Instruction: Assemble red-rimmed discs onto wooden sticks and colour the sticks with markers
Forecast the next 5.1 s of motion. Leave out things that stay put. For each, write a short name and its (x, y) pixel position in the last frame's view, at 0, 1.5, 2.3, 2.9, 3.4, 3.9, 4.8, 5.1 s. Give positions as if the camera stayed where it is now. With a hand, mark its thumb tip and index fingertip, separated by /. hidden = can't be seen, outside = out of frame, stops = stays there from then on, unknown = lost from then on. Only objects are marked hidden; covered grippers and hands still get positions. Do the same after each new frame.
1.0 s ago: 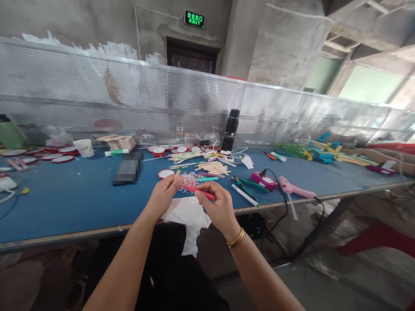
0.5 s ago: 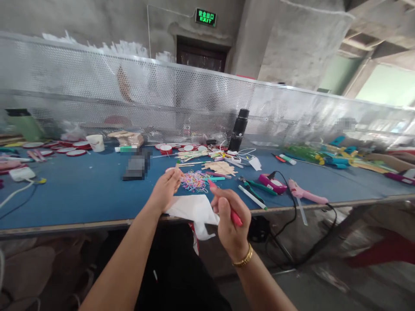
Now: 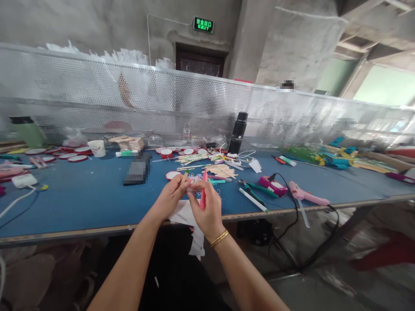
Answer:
pink marker: (204, 189) (205, 198) (203, 189) (199, 187) (184, 201) (204, 188) (195, 184) (197, 184)
wooden stick with green tip: (185, 179) (185, 180) (183, 179) (180, 180) (156, 168) (180, 172) (183, 177) (182, 177)
left hand: (191, 181)/(186, 189) (191, 183)/(187, 192) (189, 183)/(186, 194) (185, 182)/(184, 192) (165, 164)/(170, 170) (186, 174)/(188, 181) (190, 183)/(188, 190) (189, 182)/(187, 190)
right hand: (190, 193)/(191, 189) (198, 190)/(196, 188) (199, 182)/(197, 179) (195, 180)/(194, 177) (188, 197)/(182, 189) (197, 181)/(194, 175) (189, 177)/(189, 178) (191, 177)/(191, 180)

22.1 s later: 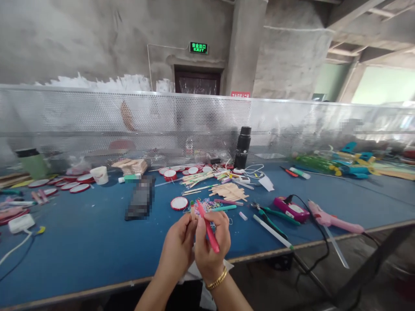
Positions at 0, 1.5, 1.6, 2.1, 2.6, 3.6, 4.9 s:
left hand: (199, 221)/(198, 230) (198, 220)/(198, 232) (199, 219)/(198, 232) (202, 215)/(200, 229) (203, 219)/(200, 233) (208, 221)/(202, 234) (200, 220)/(196, 235)

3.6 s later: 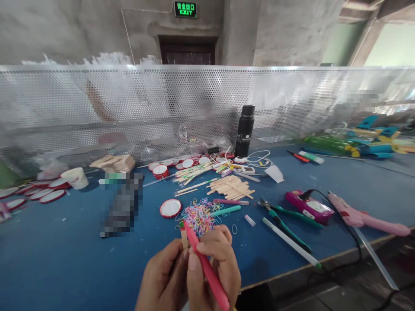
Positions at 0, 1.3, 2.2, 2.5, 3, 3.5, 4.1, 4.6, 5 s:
pink marker: (206, 266) (204, 273) (204, 273) (205, 270) (203, 270) (203, 273) (206, 270) (203, 267) (205, 280)
left hand: (200, 254)/(194, 269) (190, 248)/(186, 269) (190, 248)/(187, 268) (190, 247)/(186, 269) (190, 248)/(186, 269) (190, 248)/(186, 269) (190, 247)/(189, 266) (189, 247)/(191, 256) (190, 248)/(185, 267)
right hand: (201, 254)/(198, 256) (197, 257)/(196, 264) (197, 257)/(197, 264) (198, 255)/(197, 264) (197, 256)/(196, 264) (197, 257)/(195, 265) (199, 254)/(197, 262) (194, 257)/(191, 254) (197, 266)/(198, 273)

